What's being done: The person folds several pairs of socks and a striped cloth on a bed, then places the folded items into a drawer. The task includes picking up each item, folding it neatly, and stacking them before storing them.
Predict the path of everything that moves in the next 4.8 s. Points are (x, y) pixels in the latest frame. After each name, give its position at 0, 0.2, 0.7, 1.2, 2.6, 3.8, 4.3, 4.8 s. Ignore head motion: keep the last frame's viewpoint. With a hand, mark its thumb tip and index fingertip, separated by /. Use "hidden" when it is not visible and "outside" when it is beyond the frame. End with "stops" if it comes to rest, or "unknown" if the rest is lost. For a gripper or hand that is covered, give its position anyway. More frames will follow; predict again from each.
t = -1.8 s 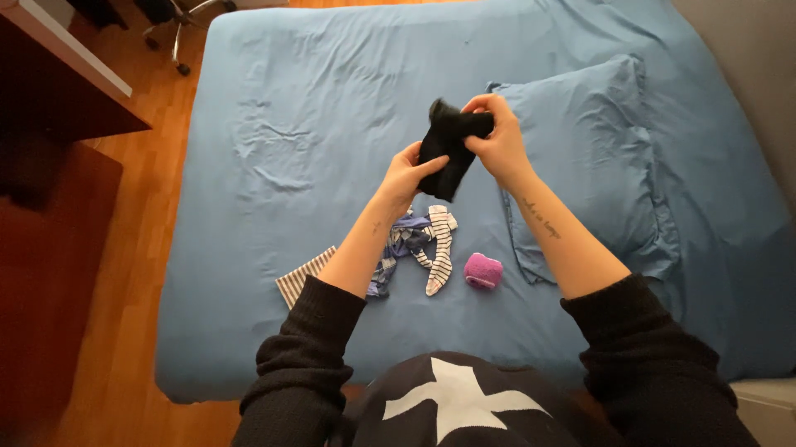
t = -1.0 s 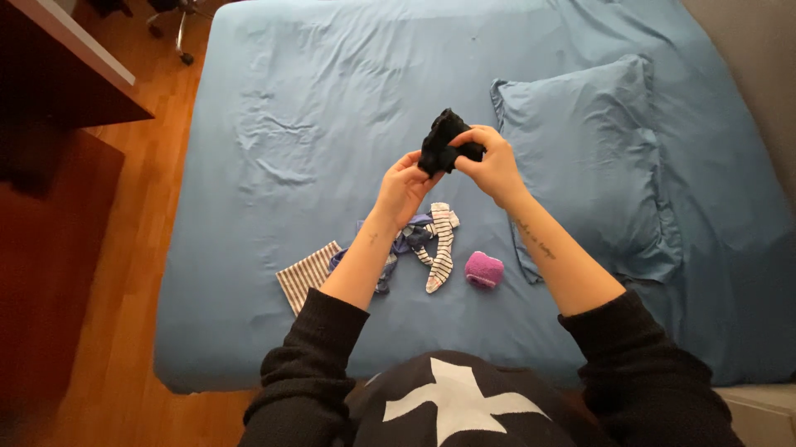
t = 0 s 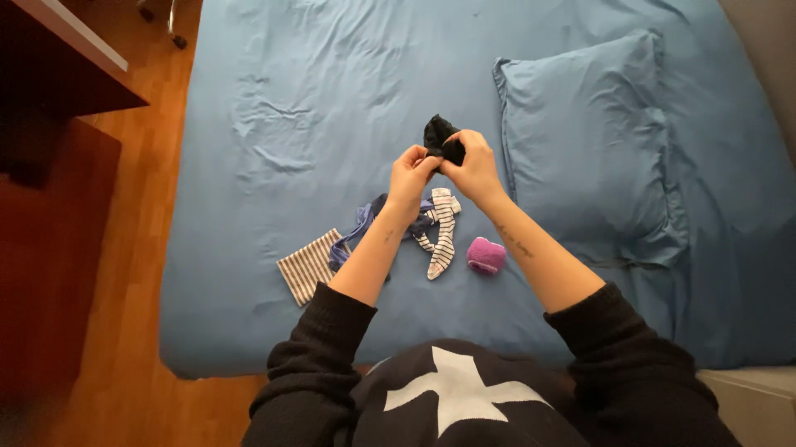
black pair of socks: (442, 138) (442, 145) (436, 166) (430, 175) (512, 244) stops
white sock with thin stripes: (444, 235) (444, 235) (444, 235) (444, 235) (468, 276) (431, 284) (445, 248) (455, 151)
white sock with thin stripes: (424, 241) (424, 241) (424, 241) (424, 241) (429, 293) (427, 288) (445, 246) (457, 150)
left hand: (439, 156)/(437, 156) (428, 152)/(422, 154) (421, 144)/(418, 149) (425, 148)/(438, 144) (425, 329)/(407, 321) (433, 311)/(433, 312) (409, 228)/(449, 243) (458, 148)/(476, 149)
right hand: (439, 160)/(447, 144) (457, 159)/(451, 146) (454, 179)/(443, 162) (442, 186)/(438, 171) (458, 256)/(463, 254) (446, 251)/(446, 242) (439, 260)/(434, 241) (447, 195)/(453, 166)

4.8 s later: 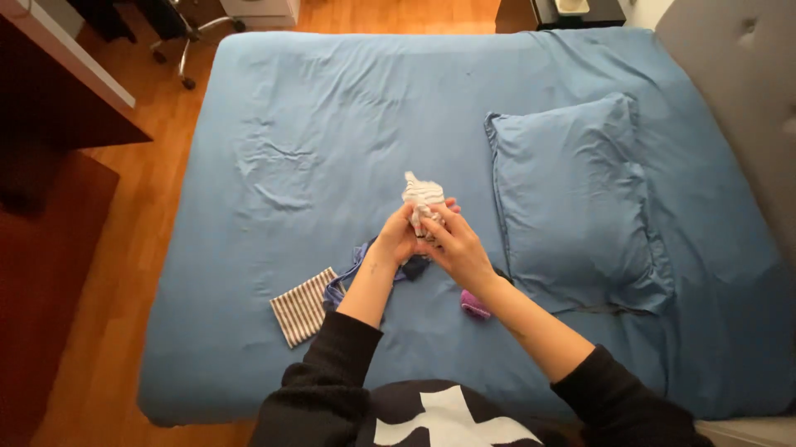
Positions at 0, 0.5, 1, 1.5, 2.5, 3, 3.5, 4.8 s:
white sock with thin stripes: (425, 204) (435, 208) (434, 215) (424, 213) (432, 213) (433, 217) (429, 228) (473, 276)
white sock with thin stripes: (425, 204) (435, 208) (435, 215) (424, 213) (432, 213) (434, 217) (429, 228) (472, 276)
left hand: (430, 202)/(445, 203) (437, 200)/(456, 212) (433, 202)/(447, 214) (430, 192)/(448, 201) (448, 228)/(441, 193) (446, 236)/(444, 198) (403, 192)/(444, 204) (363, 325)/(365, 318)
right hand: (417, 242)/(422, 217) (425, 228)/(451, 205) (419, 239)/(427, 225) (416, 268)/(413, 221) (439, 220)/(443, 198) (439, 229)/(444, 207) (438, 227)/(439, 212) (461, 293)/(458, 283)

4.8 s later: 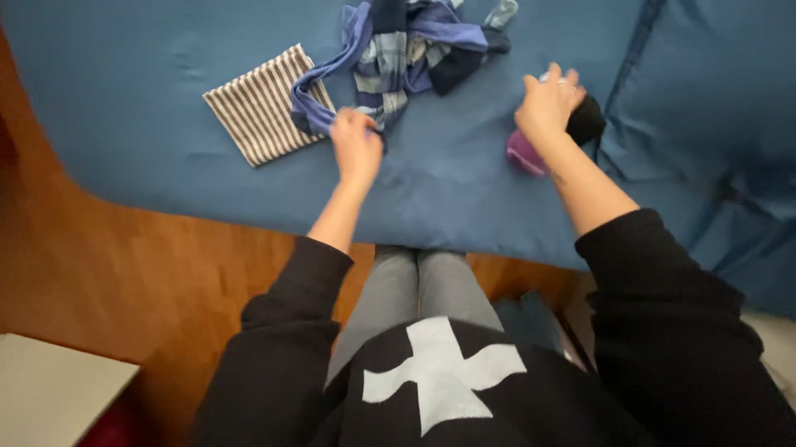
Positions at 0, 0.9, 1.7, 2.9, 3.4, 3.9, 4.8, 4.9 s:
white sock with thin stripes: (550, 79) (598, 144) stops
white sock with thin stripes: (550, 79) (598, 144) stops
periwinkle blue sock: (307, 99) outside hidden outside hidden hidden outside outside
periwinkle blue sock: (445, 30) outside outside hidden hidden hidden outside outside
left hand: (368, 137)/(371, 127) (372, 5)/outside unknown
right hand: (523, 108)/(524, 89) outside outside unknown

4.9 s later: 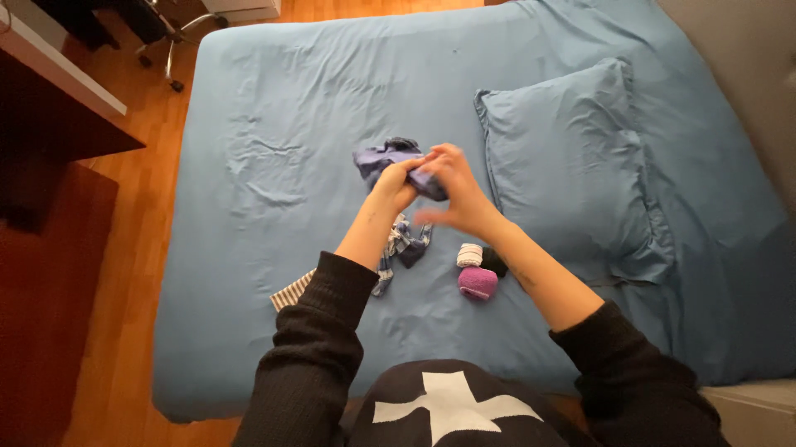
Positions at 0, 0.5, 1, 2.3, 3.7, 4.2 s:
periwinkle blue sock: (400, 166) (418, 179) (400, 172) (412, 171) (416, 181) (413, 185)
periwinkle blue sock: (400, 166) (418, 179) (400, 172) (412, 171) (416, 181) (413, 185)
left hand: (425, 154)/(428, 152) (419, 165)/(424, 165) (408, 155)/(434, 160) (396, 149)/(433, 157) (401, 163)/(414, 158) (401, 159)/(413, 147)
right hand: (411, 223)/(418, 175) (412, 189)/(429, 161) (414, 198)/(406, 177) (418, 195)/(417, 169) (415, 211)/(415, 181) (408, 220)/(413, 189)

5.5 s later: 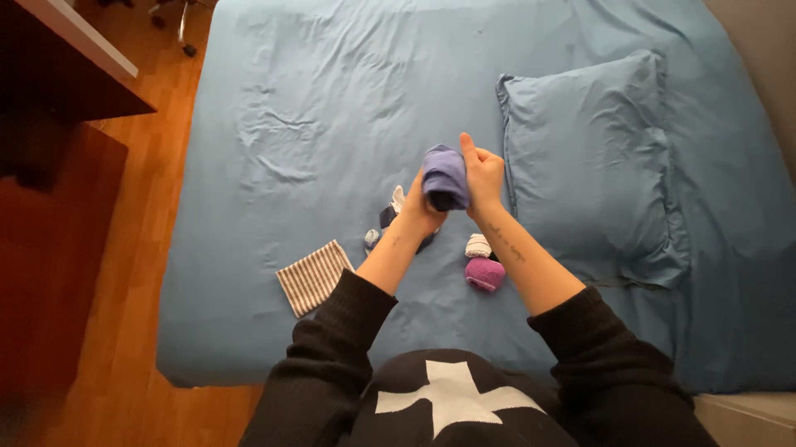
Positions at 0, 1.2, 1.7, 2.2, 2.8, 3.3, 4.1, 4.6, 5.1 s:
periwinkle blue sock: (444, 178) (444, 152) (440, 150) (448, 139) (442, 160) (480, 250) (465, 248) stops
periwinkle blue sock: (444, 178) (444, 152) (440, 150) (448, 139) (442, 160) (480, 250) (465, 248) stops
navy and light blue banded sock: (424, 239) (424, 239) (424, 239) (424, 239) (424, 239) (424, 239) (418, 260) (447, 265) (434, 265)
navy and light blue banded sock: (377, 232) (377, 232) (377, 232) hidden hidden (377, 275) (384, 277) (387, 266) (379, 297)
left hand: (428, 151)/(447, 159) (427, 163)/(420, 139) (429, 167)/(419, 141) (442, 157)/(435, 154) (440, 181)/(427, 185) (384, 309)/(385, 308) (389, 293)/(379, 290) (440, 305)/(438, 297) (390, 335)/(385, 319)
right hand: (463, 136)/(475, 170) (452, 165)/(460, 142) (449, 149)/(463, 132) (455, 140)/(474, 133) (465, 175)/(465, 170) (497, 268)/(492, 267) (431, 234)/(433, 237) (426, 231)/(436, 248) unknown

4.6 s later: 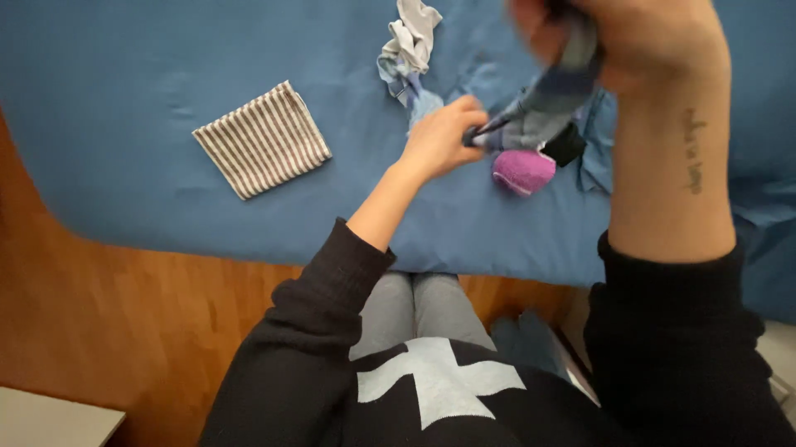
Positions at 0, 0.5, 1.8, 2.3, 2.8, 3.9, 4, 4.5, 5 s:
navy and light blue banded sock: (541, 106) (489, 83) stops
navy and light blue banded sock: (408, 89) (384, 137) (538, 78) (501, 76) (500, 51) (463, 78) (463, 81) (530, 19) hidden
left hand: (478, 151)/(477, 138) (394, 177)/(388, 152) (462, 198)/(452, 180) (449, 164)/(417, 148) (436, 163)/(427, 143) (442, 171)/(431, 165) (427, 147)/(423, 147) (504, 35)/(499, 24) outside

